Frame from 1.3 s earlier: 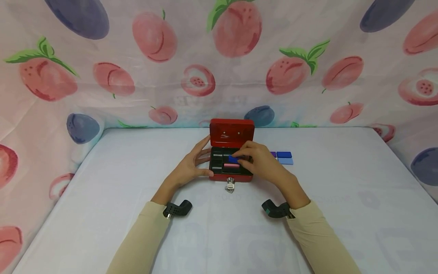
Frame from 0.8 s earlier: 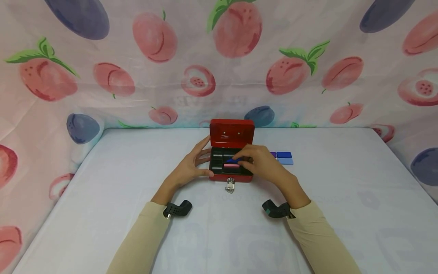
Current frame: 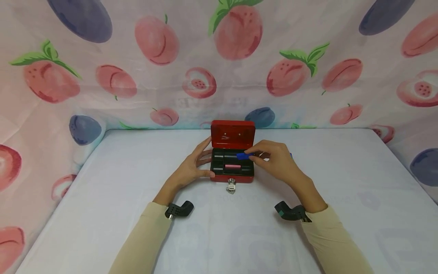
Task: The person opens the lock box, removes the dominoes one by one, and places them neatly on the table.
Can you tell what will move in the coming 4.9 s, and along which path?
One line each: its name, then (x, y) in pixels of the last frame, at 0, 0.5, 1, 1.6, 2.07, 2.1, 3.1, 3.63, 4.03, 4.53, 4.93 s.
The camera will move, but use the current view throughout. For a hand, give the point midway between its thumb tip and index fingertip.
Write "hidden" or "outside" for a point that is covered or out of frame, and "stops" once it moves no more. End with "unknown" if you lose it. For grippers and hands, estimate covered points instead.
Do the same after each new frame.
dark blue domino: (243, 156) (260, 160) (268, 168) stops
right hand: (249, 156) (266, 159) (274, 167) stops

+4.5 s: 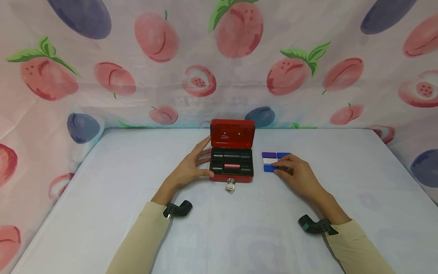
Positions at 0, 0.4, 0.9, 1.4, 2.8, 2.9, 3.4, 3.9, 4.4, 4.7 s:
right hand: (275, 169) (275, 169) (275, 168) (275, 168) (275, 168) (275, 167) (268, 161) (257, 158) (248, 158) (241, 161)

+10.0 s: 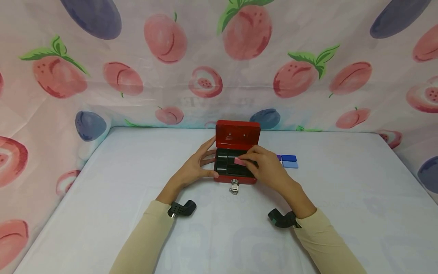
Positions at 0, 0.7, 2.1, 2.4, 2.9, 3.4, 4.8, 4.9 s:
pink domino: (240, 161) (242, 162) (281, 160) (287, 162) (291, 166) (294, 169) stops
right hand: (242, 162) (243, 163) (284, 161) (290, 164) (295, 167) (298, 169) stops

